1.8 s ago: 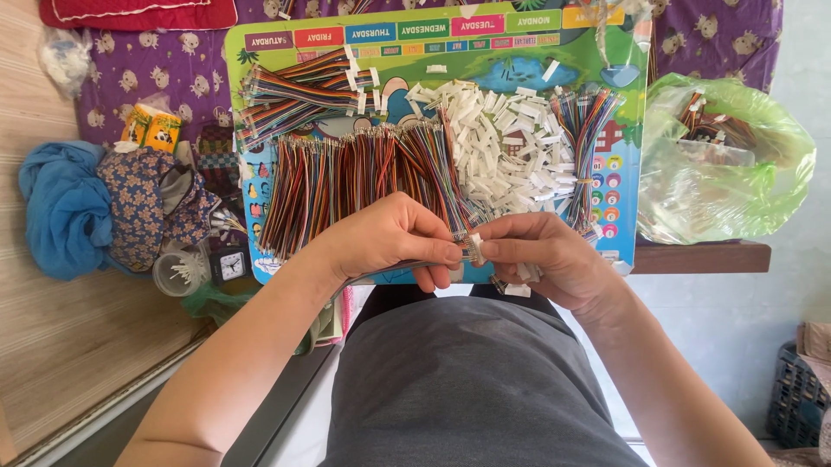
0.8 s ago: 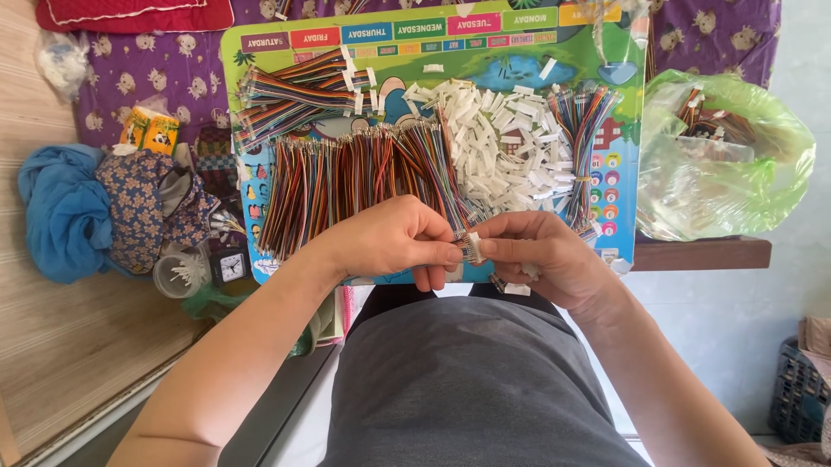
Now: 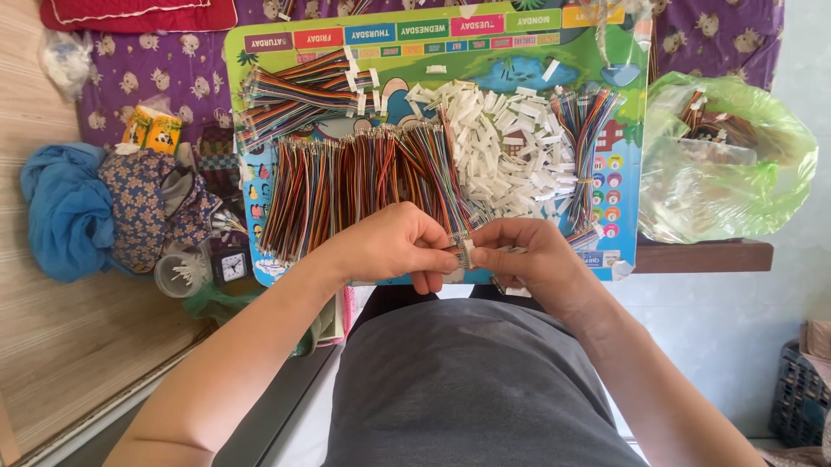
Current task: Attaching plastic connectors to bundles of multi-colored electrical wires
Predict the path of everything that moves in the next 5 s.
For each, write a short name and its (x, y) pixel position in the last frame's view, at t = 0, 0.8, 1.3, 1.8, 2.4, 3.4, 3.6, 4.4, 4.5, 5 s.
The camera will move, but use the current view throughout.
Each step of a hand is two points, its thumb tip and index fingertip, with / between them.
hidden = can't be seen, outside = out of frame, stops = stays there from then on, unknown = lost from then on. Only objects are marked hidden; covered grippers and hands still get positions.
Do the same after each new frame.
multi-colored wire bundle: (453, 253) (459, 240) (448, 246) (445, 245) (443, 244) (438, 237) (424, 247) (424, 251) (423, 251) (426, 260)
white plastic connector: (469, 252) (476, 233) (471, 237) (462, 233) (462, 237) (470, 228) (471, 229) (470, 231) (470, 232) (467, 239)
left hand: (454, 269)/(452, 277) (463, 246)/(468, 266) (451, 239)/(450, 260) (451, 231)/(450, 255) (444, 224)/(430, 248) (447, 215)/(451, 228) (447, 219)/(449, 229) (451, 228)/(444, 237) (450, 228)/(445, 237) (458, 237)/(442, 245)
right hand: (473, 256)/(467, 245) (479, 239)/(476, 227) (473, 245)/(468, 235) (464, 241)/(460, 230) (464, 244)/(460, 231) (474, 233)/(465, 223) (476, 235)/(465, 225) (474, 235)/(468, 226) (474, 237)/(468, 227) (472, 245)/(464, 234)

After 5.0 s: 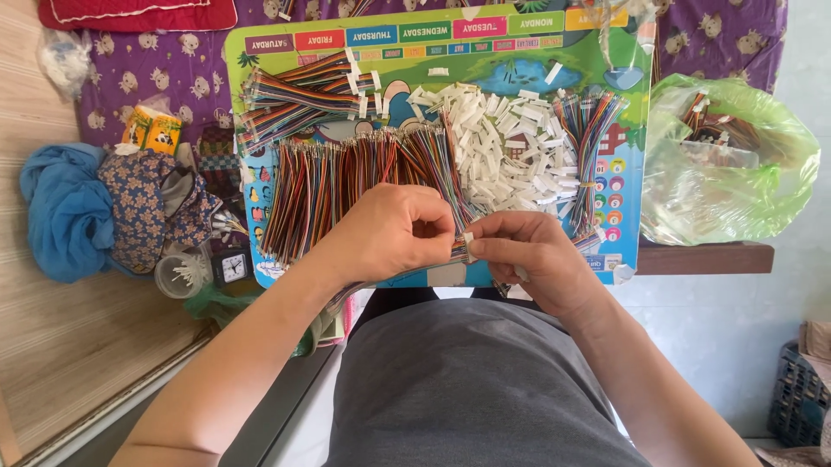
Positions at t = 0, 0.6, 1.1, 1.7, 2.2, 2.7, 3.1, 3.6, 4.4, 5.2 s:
multi-colored wire bundle: (428, 266) (437, 258) (443, 243) (444, 246) (449, 245) (447, 248) (447, 247) (444, 246) (435, 226) (415, 202)
white plastic connector: (469, 244) (467, 242) (474, 231) (472, 233) (467, 236) (466, 245) (464, 244) (462, 240) (461, 229) (448, 199)
left hand: (460, 243)/(444, 251) (462, 236)/(443, 249) (447, 229)/(449, 246) (460, 234)/(456, 237) (450, 239)/(449, 254) (449, 240)/(447, 263) (444, 242)/(447, 263) (442, 238)/(446, 259) (441, 234)/(436, 252) (399, 208)/(401, 218)
right hand: (474, 250)/(466, 239) (468, 249)/(460, 236) (479, 237)/(475, 228) (475, 241)/(472, 229) (470, 241)/(468, 232) (464, 251)/(461, 239) (464, 249)/(462, 239) (464, 247)/(462, 235) (463, 234)/(461, 225) (478, 214)/(467, 215)

